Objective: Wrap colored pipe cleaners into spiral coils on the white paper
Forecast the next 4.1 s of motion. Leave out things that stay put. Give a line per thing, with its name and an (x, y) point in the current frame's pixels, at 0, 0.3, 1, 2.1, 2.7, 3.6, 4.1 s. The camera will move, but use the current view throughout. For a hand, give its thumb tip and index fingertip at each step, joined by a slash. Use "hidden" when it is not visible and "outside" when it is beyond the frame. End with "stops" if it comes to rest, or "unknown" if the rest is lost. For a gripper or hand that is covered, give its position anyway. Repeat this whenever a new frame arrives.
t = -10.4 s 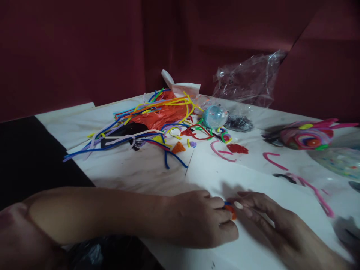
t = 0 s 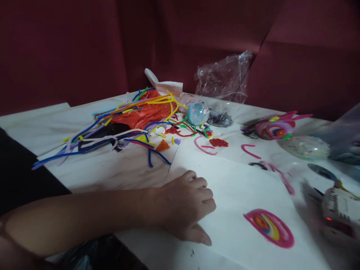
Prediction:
left hand: (214, 248)/(203, 209) (214, 247)/(204, 210) (212, 244)/(205, 208) (211, 244)/(202, 208) (211, 245)/(202, 209) (205, 222)/(201, 200) (205, 237)/(199, 203)

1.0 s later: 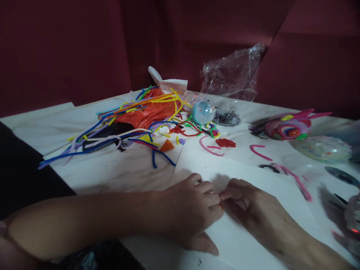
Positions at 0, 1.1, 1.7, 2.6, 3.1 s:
orange and blue pipe cleaner coil: (221, 204) hidden hidden (215, 205) (214, 202)
left hand: (222, 254)/(213, 214) (220, 253)/(210, 213) (221, 254)/(210, 214) (214, 229)/(209, 205) (214, 245)/(207, 208)
right hand: (230, 197)/(220, 204) (220, 207)/(220, 205) stops

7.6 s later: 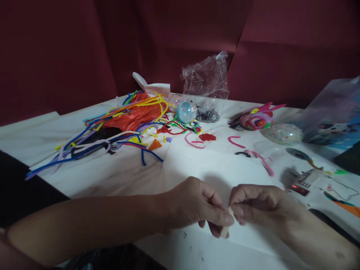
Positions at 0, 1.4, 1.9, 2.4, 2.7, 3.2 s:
cream pipe cleaner: (228, 220) (225, 227) (214, 221) (204, 215) (197, 185) (190, 178)
left hand: (240, 223)/(227, 226) (208, 238)/(205, 243) (187, 215)/(185, 223) (209, 235)/(200, 218) (200, 194)/(195, 194) (191, 175)/(189, 176)

